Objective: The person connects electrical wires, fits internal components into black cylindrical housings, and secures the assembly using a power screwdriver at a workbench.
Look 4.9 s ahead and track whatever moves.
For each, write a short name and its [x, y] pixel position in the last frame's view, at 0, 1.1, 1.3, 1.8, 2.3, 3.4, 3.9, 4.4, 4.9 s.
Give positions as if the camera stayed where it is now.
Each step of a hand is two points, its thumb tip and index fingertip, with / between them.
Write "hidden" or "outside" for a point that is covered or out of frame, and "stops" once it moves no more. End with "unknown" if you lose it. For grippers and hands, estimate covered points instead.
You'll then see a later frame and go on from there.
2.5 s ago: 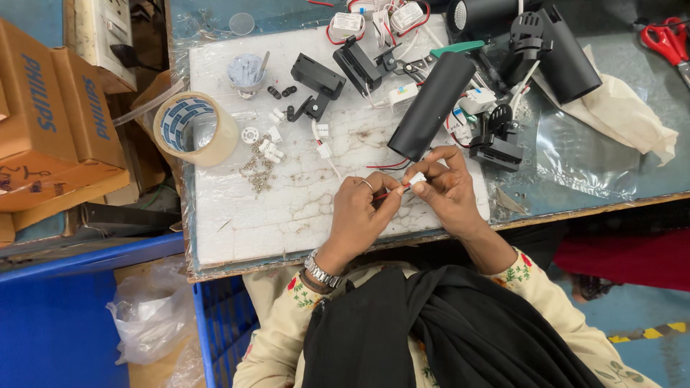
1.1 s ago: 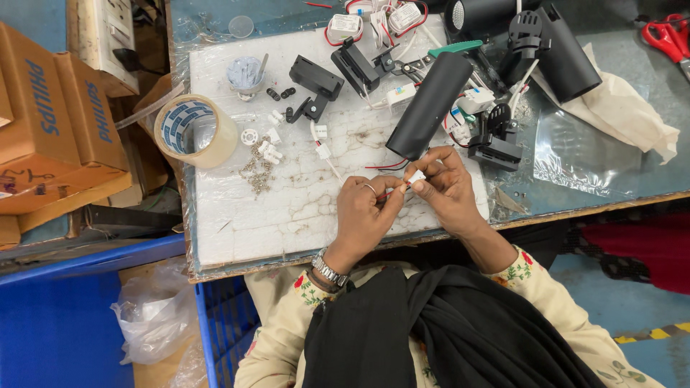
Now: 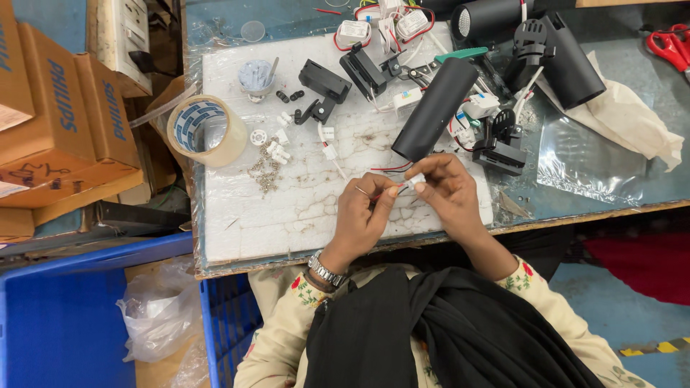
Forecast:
small white wire connector: [417, 181] [417, 214] [417, 215] [417, 215] [419, 217] [417, 215] [415, 219] [414, 223] [412, 226]
left hand: [395, 189]/[393, 188] [405, 199]/[403, 195] [405, 198]/[404, 195] [404, 198]/[404, 195] [405, 199]/[404, 196] [400, 195]/[400, 188] [402, 197]/[404, 190] [396, 206]/[395, 204] [399, 204]/[397, 201]
right hand: [416, 188]/[420, 168] [416, 196]/[424, 166] [417, 196]/[427, 164] [415, 195]/[426, 168] [415, 199]/[418, 192] [410, 191]/[414, 183] [408, 190]/[414, 185] [411, 194]/[405, 201] [409, 196]/[402, 200]

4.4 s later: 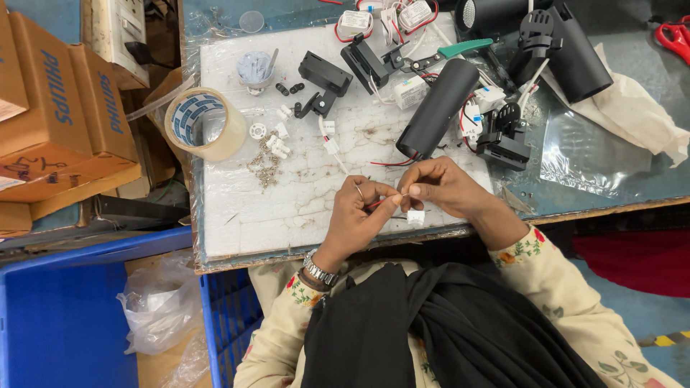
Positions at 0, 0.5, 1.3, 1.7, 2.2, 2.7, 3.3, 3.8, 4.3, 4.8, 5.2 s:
left hand: [397, 201]/[396, 199] [400, 198]/[398, 195] [396, 188]/[395, 188] [389, 188]/[392, 189] [389, 190]/[387, 192] [395, 198]/[397, 197] [397, 201]/[396, 198] [394, 201]/[395, 199] [393, 196]/[394, 196] [399, 204]/[397, 204] [395, 199]/[395, 200]
right hand: [412, 189]/[406, 195] [410, 190]/[403, 195] [403, 181]/[401, 185] [429, 167]/[399, 188] [507, 178]/[465, 184] [406, 188]/[398, 189] [411, 196]/[405, 195] [402, 194]/[401, 197] [401, 190]/[398, 189] [406, 195]/[403, 200] [409, 184]/[402, 188]

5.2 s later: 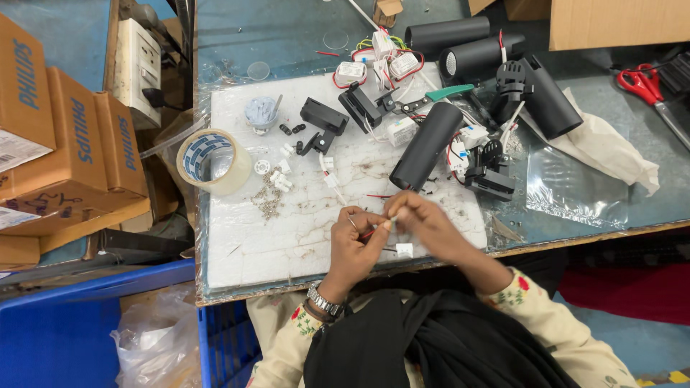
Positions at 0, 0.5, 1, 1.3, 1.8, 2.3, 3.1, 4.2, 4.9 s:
small white wire connector: [404, 250] [407, 230] [411, 214] [412, 216] [408, 215] [406, 216] [401, 216] [409, 217] [361, 192]
left hand: [387, 226]/[386, 226] [380, 222]/[377, 223] [385, 222]/[382, 222] [386, 223]/[383, 223] [390, 220]/[384, 224] [391, 221]/[389, 220] [392, 222]/[389, 222] [399, 236]/[393, 226] [317, 204]/[346, 193]
right hand: [400, 211]/[393, 216] [400, 246]/[396, 221] [416, 215]/[404, 204] [413, 221]/[405, 210] [408, 222]/[411, 202] [406, 221]/[415, 206] [400, 221]/[413, 212] [409, 221]/[410, 206] [397, 198]/[380, 190]

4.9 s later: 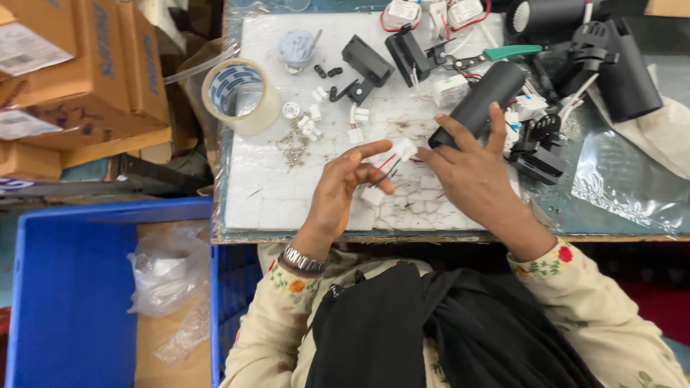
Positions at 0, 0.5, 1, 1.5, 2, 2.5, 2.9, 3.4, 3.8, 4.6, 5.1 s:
black cylindrical housing: [480, 102] [480, 102] [480, 102] [480, 102] [480, 102] [480, 102] [489, 109] [509, 105] [508, 116] stops
small white wire connector: [404, 150] hidden hidden hidden [446, 192] [443, 186] [434, 168] [441, 184] [444, 186] [442, 196] [442, 198]
white LED driver with red and black wires: [373, 195] [392, 191] [401, 186] [396, 191] [378, 188] [363, 186] stops
left hand: [354, 155]/[386, 148] [369, 180]/[386, 155] [405, 205]/[415, 167] [403, 207]/[413, 182] [428, 202]/[443, 174] [436, 190]/[439, 181] [425, 177]/[429, 167] [445, 199]/[447, 179] [451, 199]/[448, 184] [455, 213]/[449, 192] [454, 210]/[447, 198]
right hand: [440, 162]/[422, 151] [473, 182]/[450, 171] [432, 189]/[426, 173] [447, 201]/[441, 193] [432, 204]/[430, 186] [448, 181]/[451, 175] [445, 171]/[445, 168] [472, 184]/[471, 178] [473, 189]/[468, 182] [462, 204]/[481, 182] [459, 202]/[475, 183]

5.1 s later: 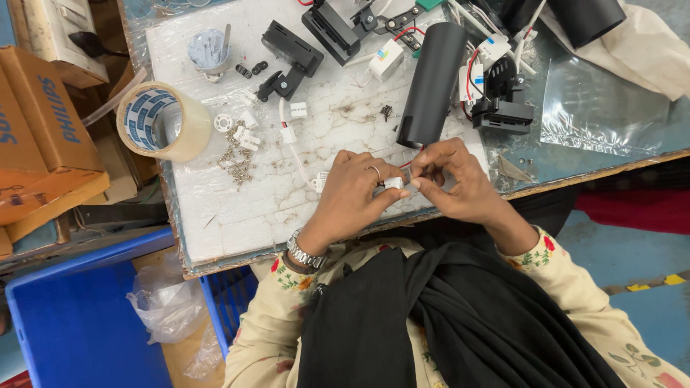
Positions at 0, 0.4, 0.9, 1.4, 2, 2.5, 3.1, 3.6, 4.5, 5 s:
black cylindrical housing: [431, 85] [431, 85] [431, 85] [428, 94] [415, 104] [418, 103] [416, 104] [414, 106] [417, 108] [386, 106]
small white wire connector: [394, 184] [394, 186] [387, 183] [393, 195] [362, 179] [365, 184] [370, 182] [370, 182] [383, 185] [359, 72]
white LED driver with red and black wires: [320, 182] [320, 182] [320, 182] [320, 182] hidden hidden hidden hidden [331, 166] [283, 65]
left hand: [408, 195]/[401, 182] [410, 197]/[398, 180] [405, 195]/[394, 175] [395, 203]/[389, 193] [369, 189]/[368, 176] [377, 194]/[371, 178] [386, 193]/[377, 183] [382, 195]/[374, 183] [288, 87]/[267, 60] [159, 5]/outside
right hand: [415, 182]/[426, 159] [414, 180]/[421, 166] [455, 163]/[456, 165] [400, 170]/[401, 165] [399, 174]/[402, 167] [397, 177]/[402, 171] [388, 183]/[395, 178] [387, 183]/[394, 177] [446, 115]/[405, 105] [365, 150]/[376, 88]

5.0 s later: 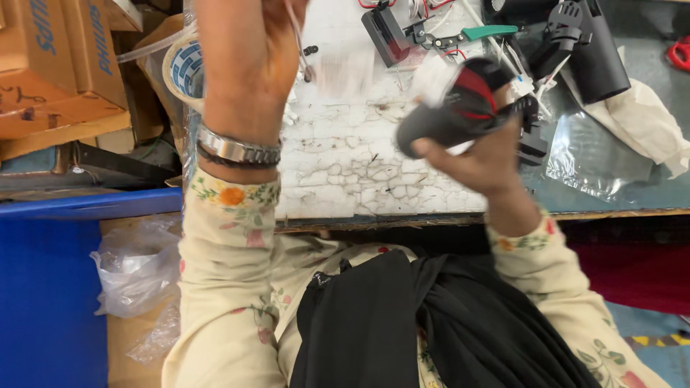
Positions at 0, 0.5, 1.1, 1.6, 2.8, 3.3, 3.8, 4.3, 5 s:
black cylindrical housing: [453, 110] [386, 171] [393, 171] [400, 172] [414, 180] [424, 181] [420, 173] [425, 179] [423, 184]
small white wire connector: [433, 78] [438, 158] [437, 160] [437, 162] hidden hidden hidden hidden hidden
white LED driver with red and black wires: [343, 63] hidden hidden [395, 145] [417, 182] [423, 178] [413, 168] [426, 178] hidden
black track adapter with round cap and white cable: hidden hidden hidden [294, 162] [346, 157] [345, 147] [359, 116] [350, 126] [346, 129]
right hand: [414, 148]/[439, 97] [387, 203]/[418, 109] [416, 167]/[475, 143] [423, 170]/[430, 134] [435, 174]/[420, 166] [450, 171]/[432, 164] [430, 152]/[421, 140] [436, 180]/[423, 142] [431, 189]/[426, 170]

